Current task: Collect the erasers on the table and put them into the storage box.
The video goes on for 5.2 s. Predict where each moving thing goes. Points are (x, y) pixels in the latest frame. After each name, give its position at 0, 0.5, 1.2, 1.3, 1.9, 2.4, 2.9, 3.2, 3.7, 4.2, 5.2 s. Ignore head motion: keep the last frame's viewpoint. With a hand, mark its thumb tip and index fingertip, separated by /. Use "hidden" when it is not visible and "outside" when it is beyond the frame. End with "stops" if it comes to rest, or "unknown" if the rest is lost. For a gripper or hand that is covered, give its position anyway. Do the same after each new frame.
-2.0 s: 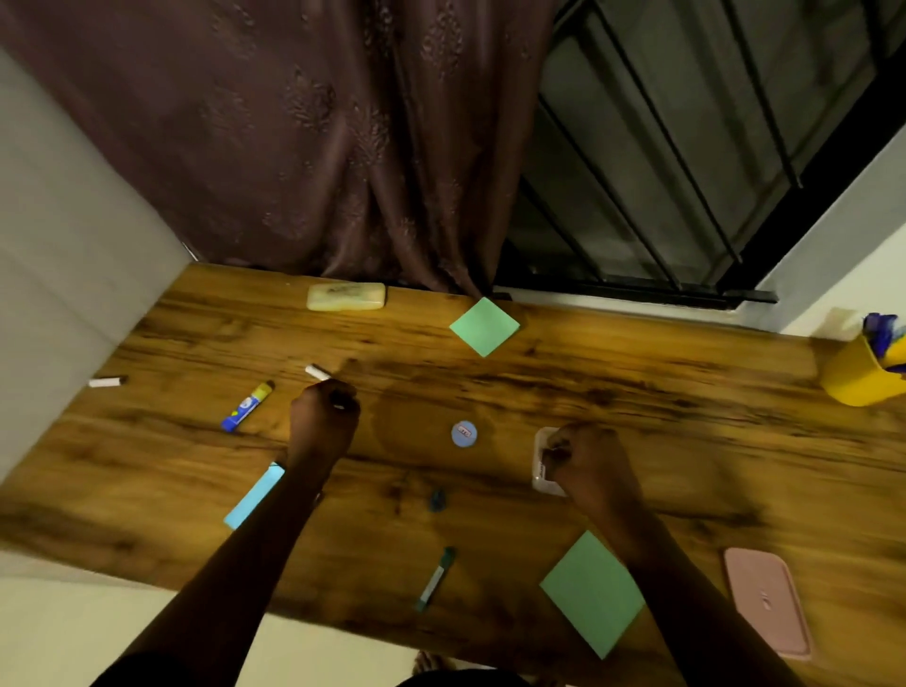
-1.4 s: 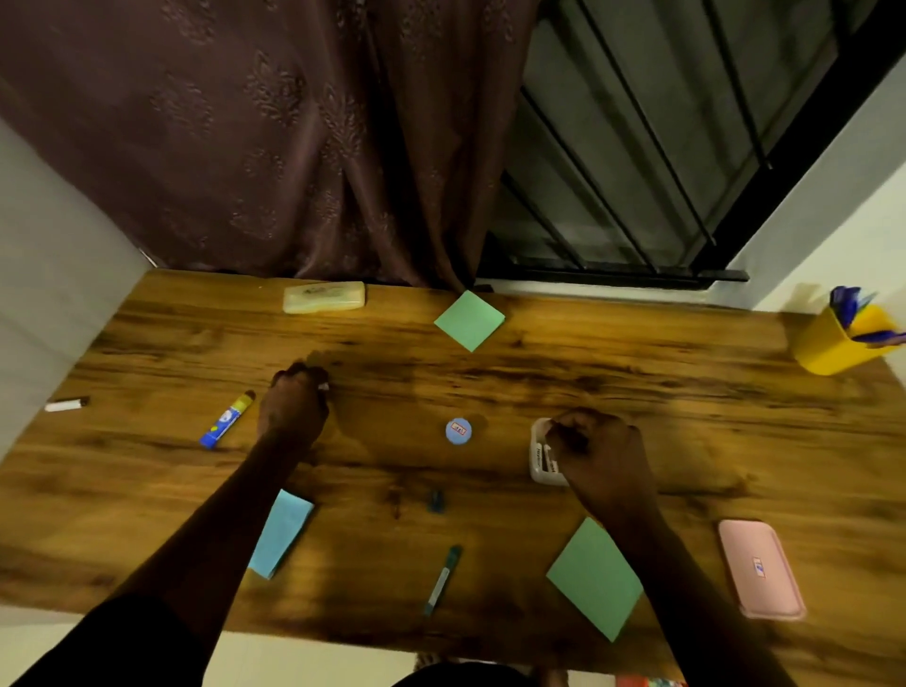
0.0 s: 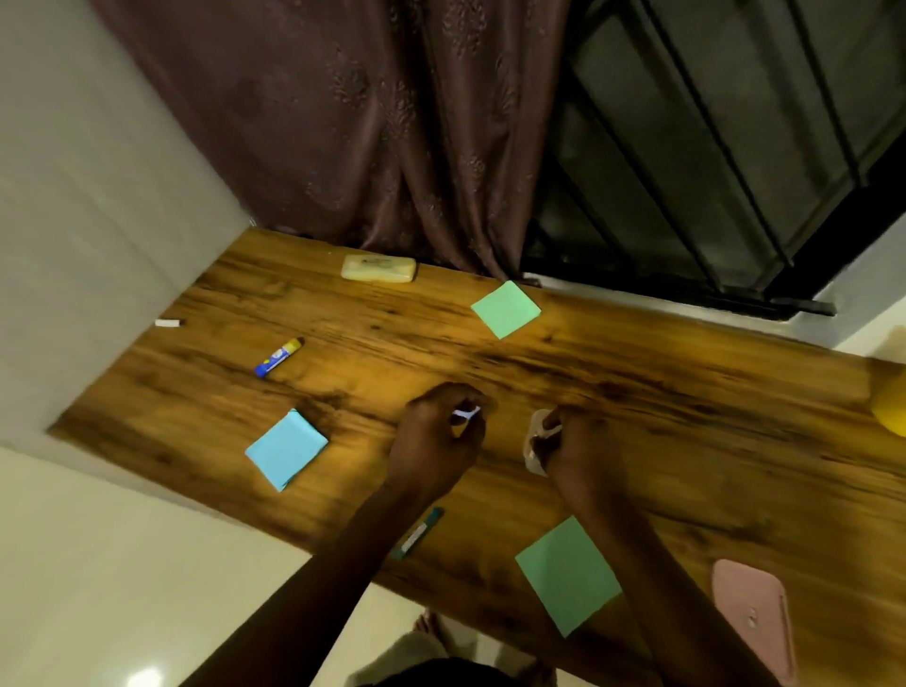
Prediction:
small white eraser: (551, 429) hidden hidden hidden hidden hidden (552, 452) stops
small white eraser: (168, 323) (168, 323) (248, 337) (260, 340) (345, 355) (509, 408) (565, 442) (569, 450) (576, 461) stops
pink box lid: (755, 618) (755, 618) (755, 618) (755, 618) (755, 618) (755, 618) (755, 618) (755, 618) (755, 618) (755, 618) (718, 598)
left hand: (478, 415)/(485, 403) (273, 383)/(282, 372) (192, 339)/(187, 312) (185, 341)/(183, 328) (339, 353)/(353, 336) (503, 412)/(520, 385) (504, 424)/(517, 390) (508, 443)/(522, 412) (515, 448)/(531, 420) (684, 556)/(702, 526) (697, 543)/(708, 544)
right hand: (532, 442)/(545, 424) (522, 416)/(523, 425) (370, 391)/(359, 386) (367, 387)/(357, 384) (395, 373)/(391, 370) (504, 395)/(508, 398) (564, 442)/(567, 435) (553, 451)/(570, 436) (597, 455)/(596, 451) (742, 572)/(756, 558) (717, 584)/(759, 526)

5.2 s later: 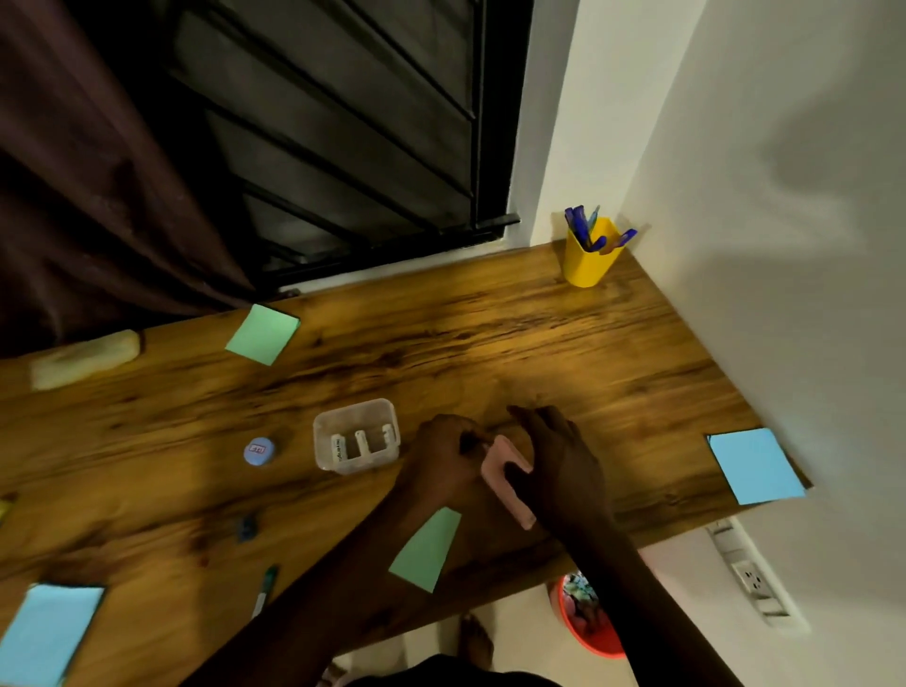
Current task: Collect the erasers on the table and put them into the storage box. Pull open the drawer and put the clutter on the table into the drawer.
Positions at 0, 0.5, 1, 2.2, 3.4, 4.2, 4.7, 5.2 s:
pink box lid: (508, 479) (516, 492) (406, 412) (355, 431) stops
left hand: (485, 446)/(493, 441) (488, 480)/(482, 450) (369, 428)/(358, 404) (321, 443)/(310, 438) outside outside outside outside
right hand: (509, 467)/(515, 406) (512, 472)/(528, 447) (438, 416)/(443, 389) (395, 420)/(388, 403) outside outside outside outside

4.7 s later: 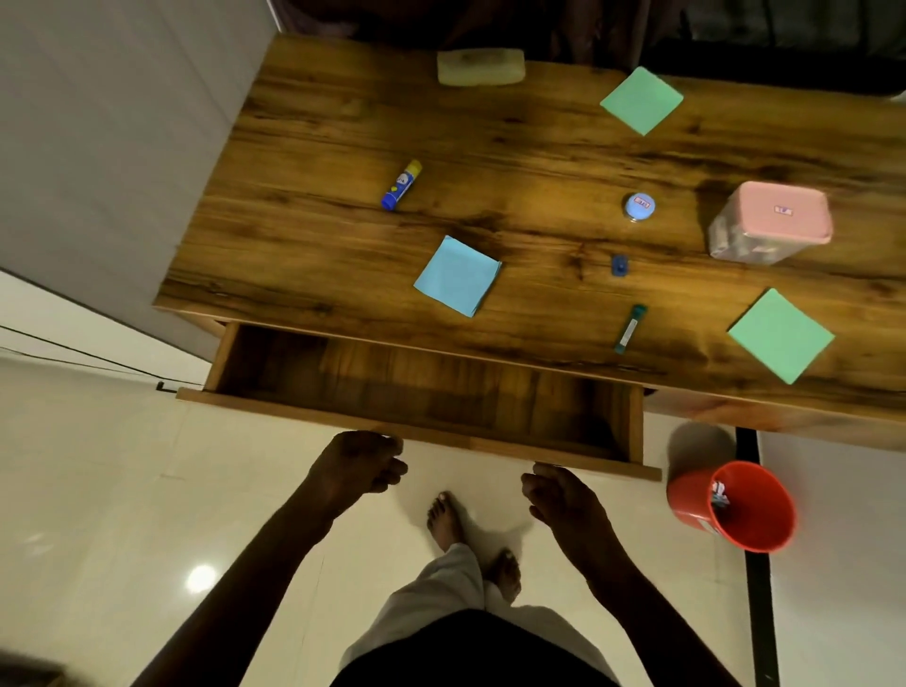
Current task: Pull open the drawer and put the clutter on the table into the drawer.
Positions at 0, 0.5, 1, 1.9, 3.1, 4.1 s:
pink box lid: (784, 211) (784, 211) (784, 211) (784, 211) (759, 219) (337, 383)
clear plastic storage box: (752, 238) (752, 238) (752, 238) (752, 238) (731, 258) (346, 400)
wooden drawer: (425, 398) (428, 408) (427, 447) (411, 460) stops
left hand: (396, 446)/(401, 454) (434, 451)/(437, 449) (425, 514)/(418, 518) (530, 460)/(530, 466) (737, 221)/(724, 208) (270, 395)/(273, 377)
right hand: (525, 487)/(530, 470) (544, 469)/(546, 468) (526, 534)/(544, 551) (612, 469)/(606, 479) (819, 234)/(807, 239) (368, 403)/(384, 390)

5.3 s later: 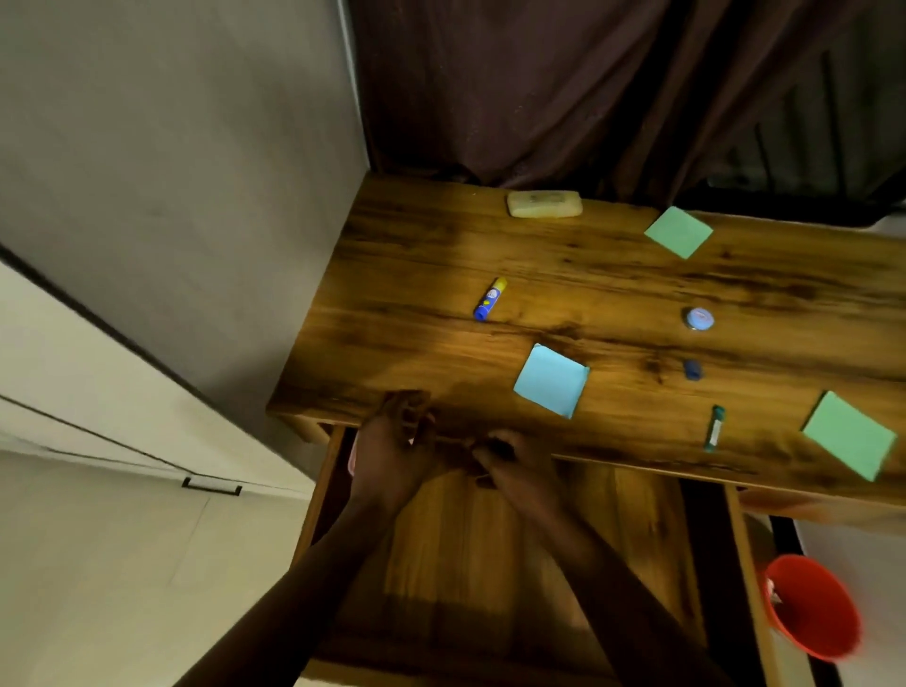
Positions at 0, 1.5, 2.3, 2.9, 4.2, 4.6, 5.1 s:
pale yellow case: (544, 204) (548, 246) (407, 549) (368, 528) hidden (371, 546) (371, 546)
left hand: (446, 423)/(426, 400) (522, 264)/(516, 252) (413, 583)/(400, 537) (368, 559)/(370, 551) (458, 472)/(458, 463) (500, 383)/(490, 359) (500, 307)/(502, 296)
right hand: (470, 442)/(476, 435) (565, 238)/(582, 226) (403, 552)/(428, 513) (384, 548)/(391, 520) (500, 495)/(501, 492) (644, 434)/(652, 423) (707, 435)/(706, 427)

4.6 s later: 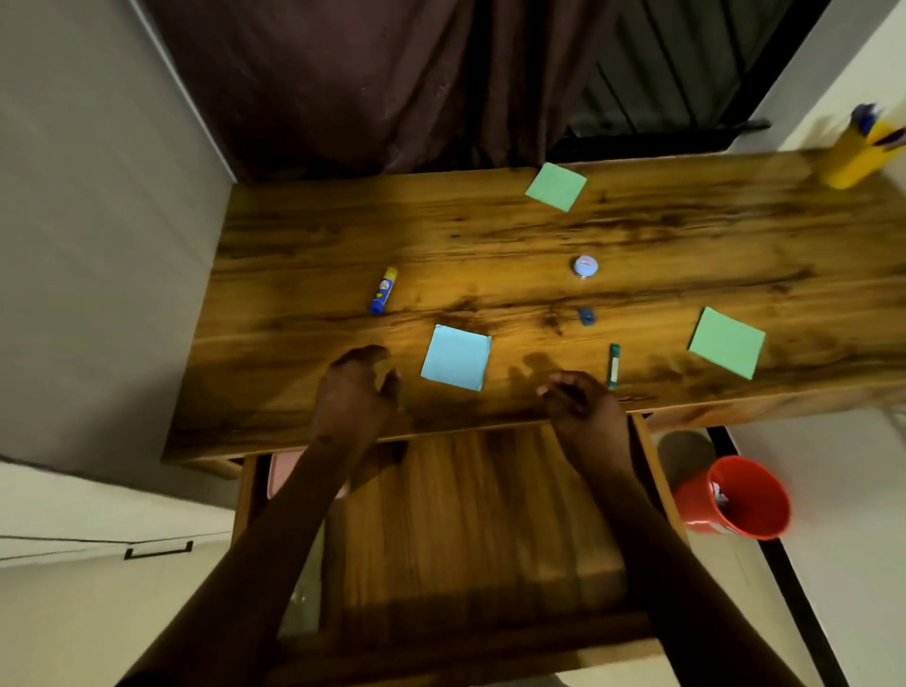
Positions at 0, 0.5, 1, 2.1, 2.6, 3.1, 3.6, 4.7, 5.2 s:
blue and yellow glue stick: (384, 290) (388, 283) (357, 367) (362, 578) (359, 579) (357, 591) stops
slim green pencil-lead case: (613, 367) (608, 353) (547, 401) (390, 573) (386, 579) (389, 589) stops
small dark blue sharpener: (586, 316) (586, 316) (586, 316) (586, 316) (586, 316) (586, 316) (586, 316) (562, 358) (414, 484)
small round light blue container: (585, 266) (585, 266) (585, 266) (585, 266) (585, 266) (585, 266) (585, 266) (585, 266) (523, 334)
left hand: (398, 373)/(386, 352) (391, 296)/(392, 284) (370, 389)/(355, 335) (366, 579)/(359, 540) (363, 580)/(354, 543) (386, 531)/(371, 493) (500, 387)/(489, 361) (568, 363)/(560, 340) (420, 501)/(414, 471)
right hand: (541, 389)/(548, 376) (606, 374)/(606, 366) (549, 417)/(553, 399) (394, 550)/(398, 534) (393, 582)/(398, 550) (419, 527)/(426, 508) (561, 384)/(564, 373) (591, 305)/(584, 275) (526, 363)/(510, 319)

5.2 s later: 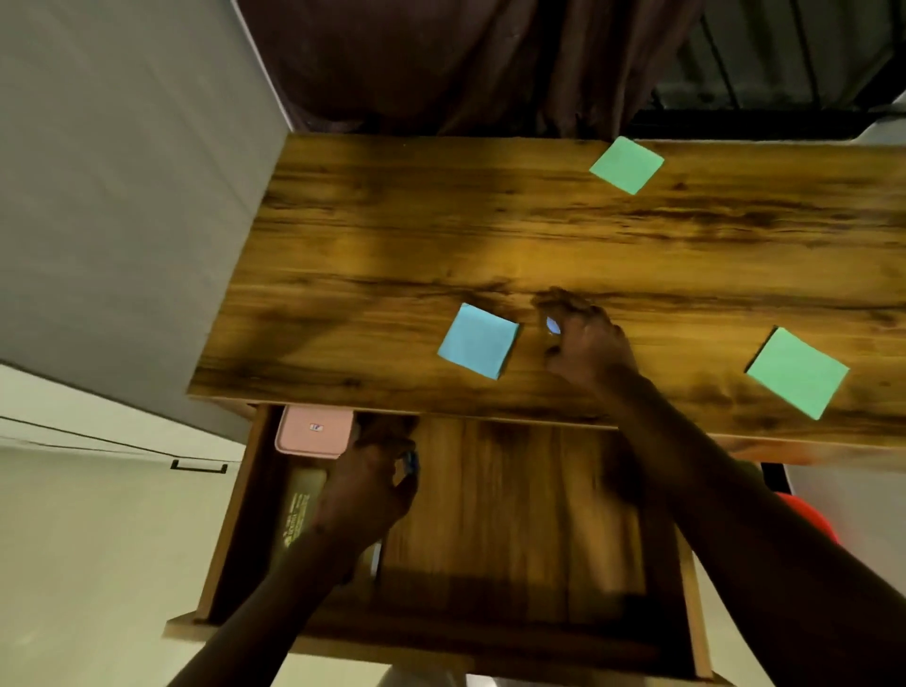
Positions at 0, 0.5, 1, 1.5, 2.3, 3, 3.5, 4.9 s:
small dark blue sharpener: (411, 462) hidden hidden hidden hidden hidden (370, 487) (370, 487)
small round light blue container: (553, 326) (414, 442) (377, 488) (388, 486) stops
blue sticky note pad: (478, 340) (478, 340) (478, 340) (478, 340) (490, 340) (654, 410) (584, 502) (551, 587)
green sticky note pad: (798, 373) (798, 373) (798, 373) (798, 373) (798, 373) (787, 360) (753, 389) (614, 589)
left hand: (415, 479)/(415, 448) (363, 495)/(374, 483) (355, 490)/(369, 475) (366, 474)/(371, 460) (505, 363)/(459, 317) (641, 414)/(637, 394) (562, 496)/(574, 479) (538, 545)/(540, 530)
right hand: (552, 358)/(544, 307) (412, 451)/(419, 424) (376, 506)/(377, 478) (416, 477)/(430, 449) (600, 425)/(600, 415) (785, 394)/(815, 339) (741, 408)/(787, 354) (607, 540)/(587, 518)

